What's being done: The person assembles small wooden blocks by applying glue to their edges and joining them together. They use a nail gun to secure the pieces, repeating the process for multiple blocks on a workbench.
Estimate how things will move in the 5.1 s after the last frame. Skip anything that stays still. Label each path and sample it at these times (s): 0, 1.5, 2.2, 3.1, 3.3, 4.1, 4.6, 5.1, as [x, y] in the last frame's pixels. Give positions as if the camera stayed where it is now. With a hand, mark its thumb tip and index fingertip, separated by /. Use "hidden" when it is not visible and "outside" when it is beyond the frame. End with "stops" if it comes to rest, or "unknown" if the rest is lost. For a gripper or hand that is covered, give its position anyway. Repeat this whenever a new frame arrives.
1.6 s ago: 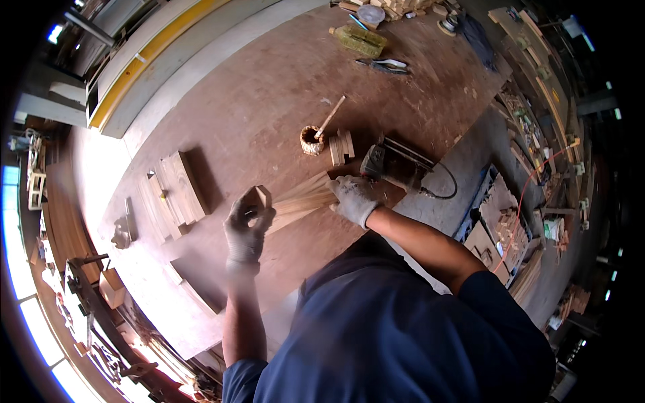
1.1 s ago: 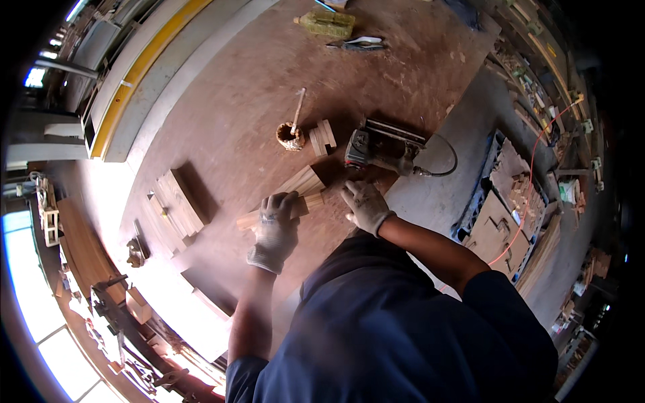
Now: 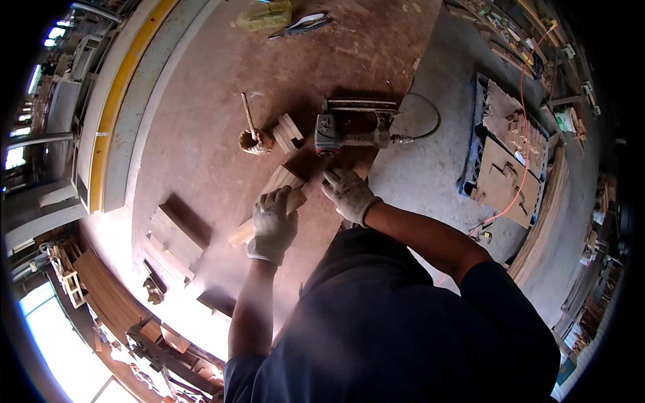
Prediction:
wooden slat with attached block: [264, 220] [258, 198] stops
pneumatic nail gun: [351, 131] [351, 131] [347, 132] [344, 132] [352, 143] [348, 190] stops
left hand: [292, 212]/[288, 188] [272, 202]/[273, 183] [293, 199]/[293, 179] stops
right hand: [336, 202]/[325, 184] [337, 201]/[327, 186] [355, 142]/[346, 121] [355, 142]/[347, 124] [363, 152]/[359, 138] [354, 203]/[346, 192] stops

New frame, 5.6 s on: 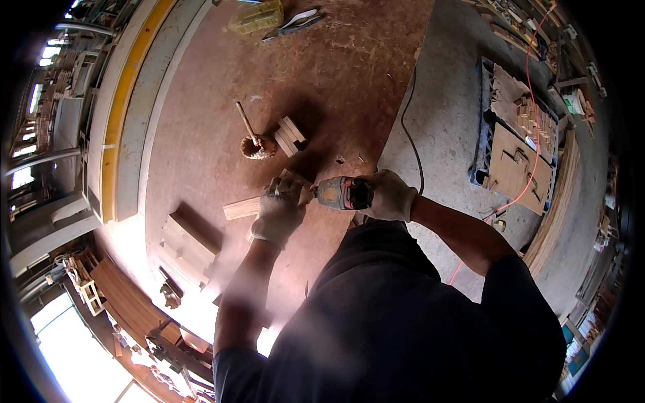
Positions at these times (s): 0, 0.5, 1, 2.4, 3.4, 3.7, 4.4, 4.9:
wooden slat with attached block: [262, 205] [262, 205] [259, 205] [277, 190] [273, 193] [271, 194] [277, 192] [267, 198]
pneumatic nail gun: [351, 192] [357, 192] [362, 162] [270, 171] [258, 181] [258, 181] [258, 182] [331, 133]
left hand: [303, 201]/[300, 182] [301, 200]/[299, 183] [304, 201]/[301, 181] [337, 160]/[332, 147] [330, 164]/[325, 149] [331, 166]/[327, 149] [332, 162]/[325, 145] [319, 179]/[318, 176]
right hand: [358, 209]/[348, 189] [364, 208]/[362, 198] [368, 189]/[360, 166] [260, 195]/[269, 182] [253, 204]/[267, 187] [253, 203]/[267, 187] [256, 202]/[267, 185] [321, 157]/[339, 144]

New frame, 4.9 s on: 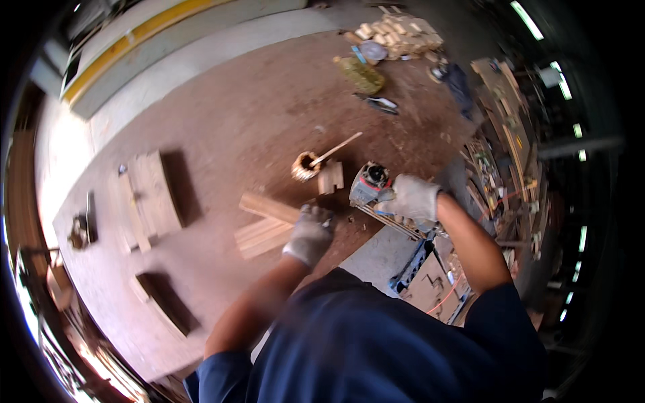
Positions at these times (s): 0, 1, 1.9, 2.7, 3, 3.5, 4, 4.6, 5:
wooden slat with attached block: [279, 211] [275, 211] [305, 234] [232, 254] [156, 301] [150, 297] [139, 306] stops
bundle of wooden slats: [266, 237] [266, 237] [266, 237] [266, 237] [266, 237] [266, 237] [266, 237] [292, 224] [294, 227]
left hand: [328, 223]/[327, 220] [285, 225]/[299, 200] [303, 238]/[301, 234] [237, 261]/[237, 260] [188, 297]/[176, 297] [181, 306]/[152, 309] [196, 266]/[178, 262] [250, 223]/[237, 215] [247, 225]/[233, 216]
right hand: [378, 210]/[386, 209] [338, 242]/[346, 221] [342, 257]/[350, 233] [350, 256]/[357, 229] [351, 255]/[358, 227] [351, 257]/[359, 229] [338, 253]/[345, 229] [313, 240]/[319, 217] [319, 218]/[326, 208]

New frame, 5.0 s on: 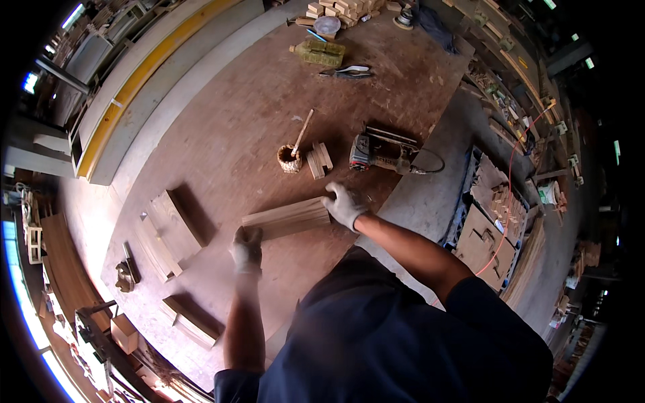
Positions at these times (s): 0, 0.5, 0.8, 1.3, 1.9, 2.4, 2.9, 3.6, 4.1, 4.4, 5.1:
bundle of wooden slats: [286, 219] [269, 216] stops
small wooden block: [324, 157] [324, 158] [333, 159] [313, 189] [296, 192] [296, 197] [282, 206] [281, 203] [276, 199] [275, 186] [281, 180]
wooden glue stick: [302, 132] [302, 132] [302, 132] [302, 132] [302, 132] [302, 132] [304, 134] [303, 142] [315, 131] [330, 131] [325, 144]
left hand: [259, 228]/[247, 224] [261, 249]/[247, 244] [258, 243]/[242, 238] [315, 203]/[312, 188] [308, 201]/[306, 190] [300, 206]/[307, 200] [289, 212]/[290, 201] [284, 211]/[287, 202] [283, 204]/[284, 196] [273, 190]/[281, 184] [280, 184]/[289, 179]
right hand: [323, 202]/[329, 191] [326, 183]/[331, 169] [333, 177]/[335, 173] [341, 196]/[333, 196] [319, 206]/[313, 207] [318, 205]/[312, 216] [303, 149]/[311, 139] [293, 151]/[299, 152] [312, 129]/[311, 135] [339, 121]/[333, 129] [351, 126]/[342, 138]

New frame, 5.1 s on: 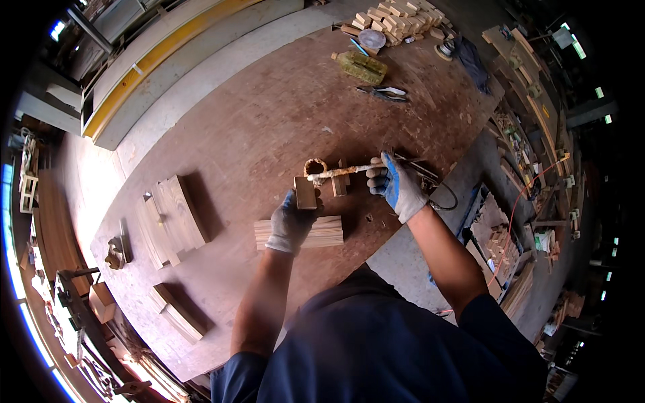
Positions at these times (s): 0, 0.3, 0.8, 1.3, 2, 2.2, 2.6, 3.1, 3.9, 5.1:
wooden glue stick: [361, 168] [365, 176] [366, 174] [364, 200] [371, 182] [370, 185] [369, 184] [364, 213] [365, 211] [368, 194]
left hand: [300, 194]/[310, 190] [320, 204]/[316, 193] [318, 208]/[317, 195] [316, 206]/[313, 193] [304, 201]/[314, 192] [303, 201]/[314, 192] [298, 200]/[313, 193] [318, 211]/[311, 196] [314, 210]/[309, 196] [302, 203]/[308, 195]
right hand: [386, 153]/[373, 162] [380, 163]/[368, 167] [380, 163]/[368, 164] [368, 192]/[360, 194] [378, 177]/[368, 175] [380, 175]/[371, 176] [377, 180]/[368, 176] [367, 209]/[358, 208] [369, 212]/[362, 207] [375, 190]/[366, 186]

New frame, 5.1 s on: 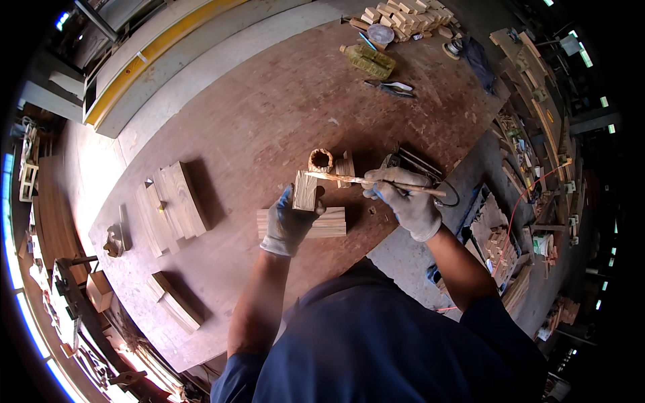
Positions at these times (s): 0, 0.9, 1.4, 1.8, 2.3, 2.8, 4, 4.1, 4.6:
wooden glue stick: [375, 183] [365, 218] [364, 217] [367, 226] [363, 228] [361, 224] [359, 218] [366, 208] [371, 189]
left hand: [305, 193]/[311, 185] [306, 195]/[310, 185] [301, 193]/[311, 186] [303, 193]/[306, 182] [298, 191]/[306, 182] [299, 191]/[304, 181] [289, 187]/[306, 180] [304, 193]/[308, 182] [314, 201]/[309, 186]
right hand: [380, 181]/[372, 177] [367, 218]/[360, 214] [366, 219]/[359, 213] [373, 231]/[361, 226] [369, 235]/[356, 232] [370, 230]/[356, 229] [362, 217]/[354, 207] [369, 207]/[360, 201] [382, 183]/[373, 181]

